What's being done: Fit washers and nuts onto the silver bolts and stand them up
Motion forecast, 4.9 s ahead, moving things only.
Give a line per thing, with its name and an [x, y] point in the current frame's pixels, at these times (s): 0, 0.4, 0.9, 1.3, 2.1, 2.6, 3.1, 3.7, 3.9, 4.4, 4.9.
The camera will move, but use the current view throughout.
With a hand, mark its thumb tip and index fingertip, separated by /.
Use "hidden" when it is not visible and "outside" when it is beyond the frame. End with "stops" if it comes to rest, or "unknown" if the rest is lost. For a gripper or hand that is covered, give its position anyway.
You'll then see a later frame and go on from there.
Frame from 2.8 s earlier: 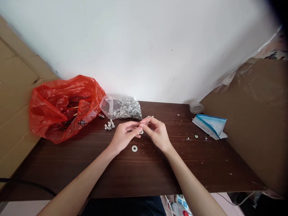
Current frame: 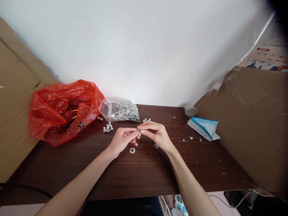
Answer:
left hand: [141, 133]/[142, 137] [139, 133]/[141, 135] [139, 134]/[137, 137] [138, 130]/[140, 135] [133, 132]/[137, 130] [133, 132]/[136, 132] [133, 133]/[138, 132] [136, 134]/[139, 134] [134, 132]/[138, 132] [134, 132]/[137, 131] [134, 131]/[137, 130]
right hand: [141, 132]/[138, 129] [141, 133]/[138, 129] [140, 134]/[138, 131] [139, 130]/[135, 128] [137, 130]/[136, 129] [136, 130]/[135, 132] [136, 130]/[137, 132] [142, 126]/[140, 136] [142, 126]/[140, 128] [139, 128]/[140, 134] [139, 129]/[139, 129]

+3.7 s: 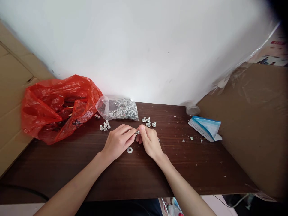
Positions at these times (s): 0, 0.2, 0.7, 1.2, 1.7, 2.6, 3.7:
silver bolt with washer: [137, 133] [135, 131] [135, 129] [134, 127] [134, 130] stops
small silver nut: [139, 133] [137, 130] [137, 128] [135, 127] [135, 130] hidden hidden
right hand: [140, 125]/[138, 136] [140, 126]/[138, 127] [137, 128]/[138, 134] [137, 129]/[137, 128] [137, 130]/[138, 133] [138, 131]/[139, 133] [136, 130]/[141, 138]

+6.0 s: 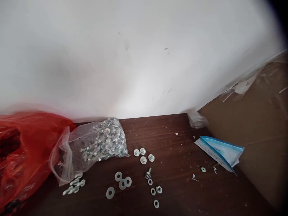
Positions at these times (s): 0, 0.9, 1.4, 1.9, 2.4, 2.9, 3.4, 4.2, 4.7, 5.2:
silver bolt with washer: hidden hidden hidden outside [133, 192] [131, 197] [128, 192] [130, 188] [131, 190] [130, 192]
small silver nut: hidden hidden hidden hidden hidden hidden [131, 191] [134, 192] [135, 196] [135, 191]

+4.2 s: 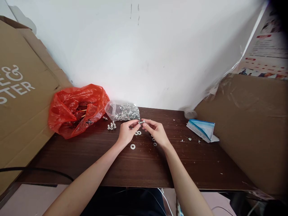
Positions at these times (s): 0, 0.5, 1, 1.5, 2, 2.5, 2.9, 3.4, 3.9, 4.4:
silver bolt with washer: [141, 122] [142, 123] [141, 123] [142, 123] [142, 125] [141, 125] [141, 126] [141, 125] [141, 126] [143, 128]
small silver nut: [144, 122] [144, 123] [144, 123] [144, 123] [143, 125] [142, 125] [143, 126] [144, 126] stops
left hand: [140, 125]/[140, 122] [141, 125]/[141, 123] [141, 122]/[141, 120] [142, 123]/[141, 120] [142, 126]/[142, 121] [140, 126]/[141, 125] [141, 127]/[143, 125] [142, 127]/[144, 126] [142, 128]/[144, 127] [143, 129]/[146, 128]
right hand: [143, 124]/[141, 120] [144, 124]/[143, 121] [144, 124]/[143, 121] [144, 124]/[142, 121] [143, 126]/[141, 123] [142, 126]/[140, 124] [144, 123]/[145, 131] [143, 125]/[144, 129] [143, 125]/[145, 130] [145, 123]/[148, 133]

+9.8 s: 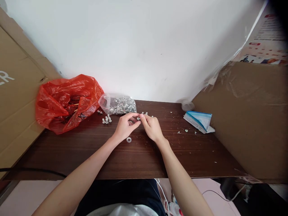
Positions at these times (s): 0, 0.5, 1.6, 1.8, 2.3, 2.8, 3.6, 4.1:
right hand: [140, 115]/[139, 123] [142, 115]/[139, 119] [140, 119]/[137, 117] [140, 119]/[137, 117] [139, 119]/[136, 118] [139, 120]/[135, 119] [140, 119]/[137, 117] [141, 118]/[137, 116]

